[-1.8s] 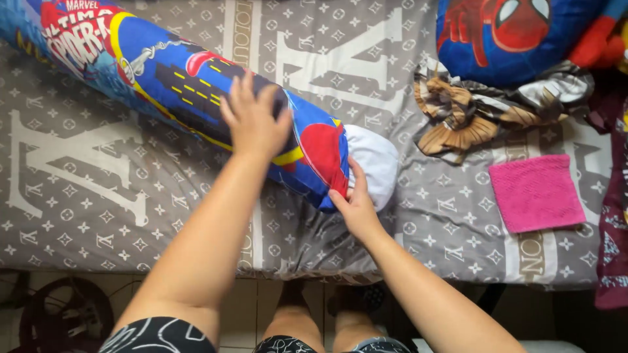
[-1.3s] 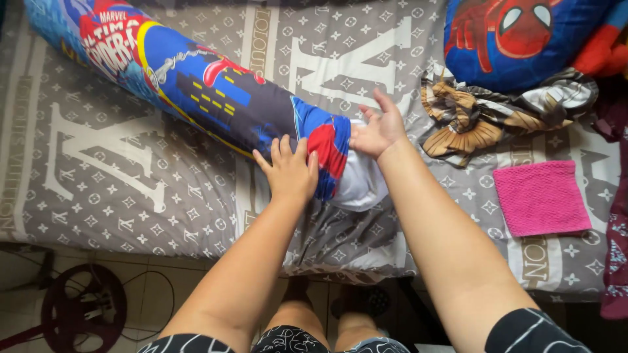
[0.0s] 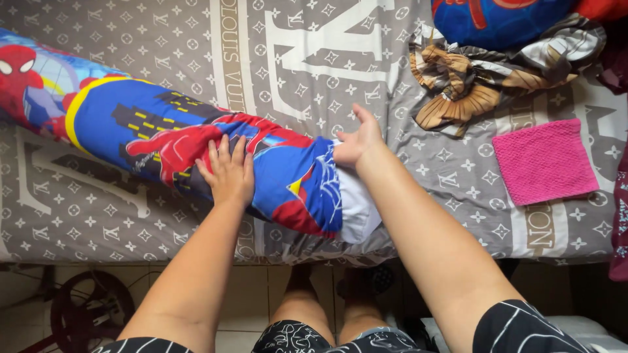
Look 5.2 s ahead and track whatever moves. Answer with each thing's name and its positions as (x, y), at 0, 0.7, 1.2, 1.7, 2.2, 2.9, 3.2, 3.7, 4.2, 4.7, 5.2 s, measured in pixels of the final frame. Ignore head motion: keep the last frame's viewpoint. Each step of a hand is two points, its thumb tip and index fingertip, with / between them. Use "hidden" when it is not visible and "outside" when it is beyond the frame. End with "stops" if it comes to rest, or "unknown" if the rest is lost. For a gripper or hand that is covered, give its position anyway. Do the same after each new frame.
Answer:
Spider-Man bolster pillow: (147, 132) (161, 132) (174, 125) (144, 102) (124, 118) (126, 146) (120, 140) (159, 37) (137, 58) (134, 60) (154, 69)
left hand: (251, 158)/(241, 137) (342, 193)/(323, 172) (368, 191)/(365, 188) (374, 185)/(358, 192) (327, 208)/(331, 200) (143, 116)/(67, 141) (120, 149)/(154, 148) (137, 43)/(110, 29) (286, 76)/(280, 63) (231, 83)/(205, 74) (299, 110)/(269, 87)
right hand: (349, 102)/(328, 133) (402, 157)/(403, 155) (398, 225)/(400, 205) (323, 198)/(325, 188) (330, 222)/(328, 206) (335, 174)/(318, 188) (333, 196)/(326, 184) (357, 173)/(354, 153) (303, 167)/(297, 160) (328, 156)/(315, 157) (368, 166)/(363, 166)

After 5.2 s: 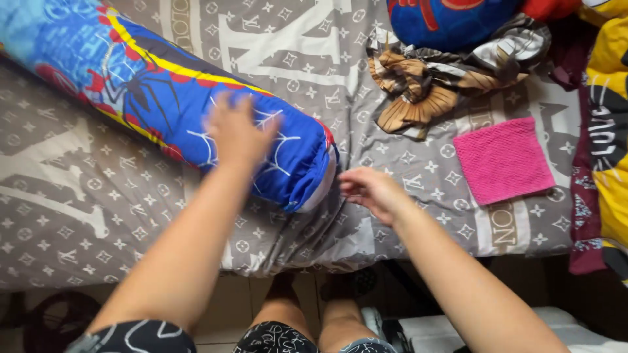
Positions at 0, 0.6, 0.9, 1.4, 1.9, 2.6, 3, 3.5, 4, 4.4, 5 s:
Spider-Man bolster pillow: (123, 78) (129, 80) (122, 61) (122, 74) (149, 56) (104, 72) (13, 162) outside outside (155, 256) (192, 274)
left hand: (280, 120)/(249, 97) (359, 178)/(357, 176) (361, 153)/(357, 147) (238, 129)/(199, 133) (305, 77)/(251, 66) (303, 151)/(300, 158) (254, 237)/(270, 234) outside unknown
right hand: (352, 176)/(348, 177) (318, 195)/(321, 167) (335, 157)/(336, 144) (304, 202)/(326, 156) (321, 137)/(314, 134) (308, 113)/(293, 121) (301, 241)/(297, 229) (251, 296)/(219, 278) (332, 283)/(338, 274) (461, 247)/(392, 251) (380, 310)/(355, 290)

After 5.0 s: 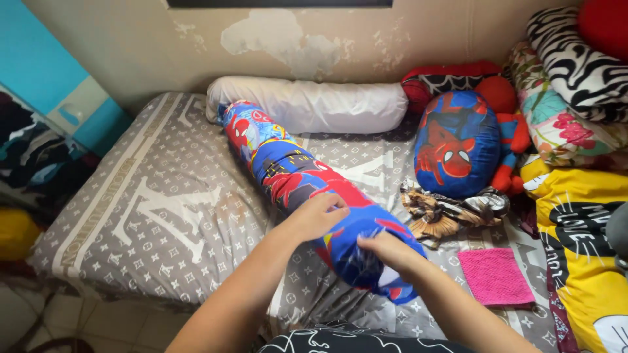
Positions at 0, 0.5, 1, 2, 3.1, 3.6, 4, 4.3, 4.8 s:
Spider-Man bolster pillow: (299, 184) (303, 201) (289, 185) (294, 191) (312, 209) (271, 204) (212, 164) (215, 168) (235, 173)
left hand: (348, 212)/(345, 212) (287, 216)/(284, 211) (288, 191)/(271, 168) (282, 180)/(282, 184) (310, 258)/(302, 264) (229, 210)/(253, 206) (210, 173)/(209, 185) (277, 175)/(267, 169) (273, 158)/(259, 152)
right hand: (358, 238)/(349, 237) (328, 217)/(327, 206) (286, 186)/(282, 160) (298, 193)/(298, 192) (358, 233)/(356, 238) (274, 229)/(289, 231) (257, 189)/(257, 186) (307, 184)/(315, 178) (359, 203)/(351, 207)

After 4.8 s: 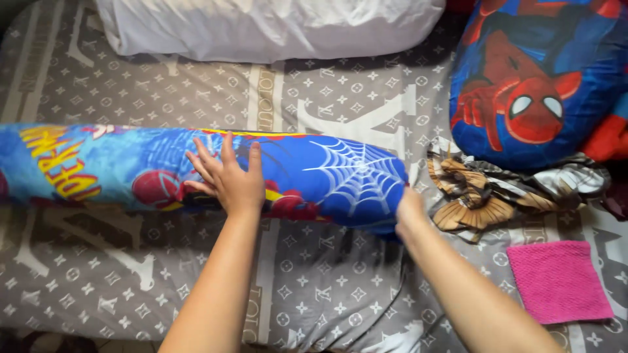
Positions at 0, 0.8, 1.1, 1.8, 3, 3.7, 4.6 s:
Spider-Man bolster pillow: (191, 170) (210, 215) (268, 203) (255, 210) (342, 262) (280, 106) (269, 88)
left hand: (256, 143)/(226, 131) (336, 168)/(314, 159) (346, 116)/(321, 99) (370, 144)/(353, 148) (279, 234)/(273, 246) (271, 133)/(253, 104) (264, 111)/(238, 77)
right hand: (391, 185)/(378, 187) (391, 177)/(386, 183) (511, 181)/(508, 181) (431, 141)/(424, 155) (389, 205)/(405, 214) (355, 143)/(360, 108) (310, 29)/outside

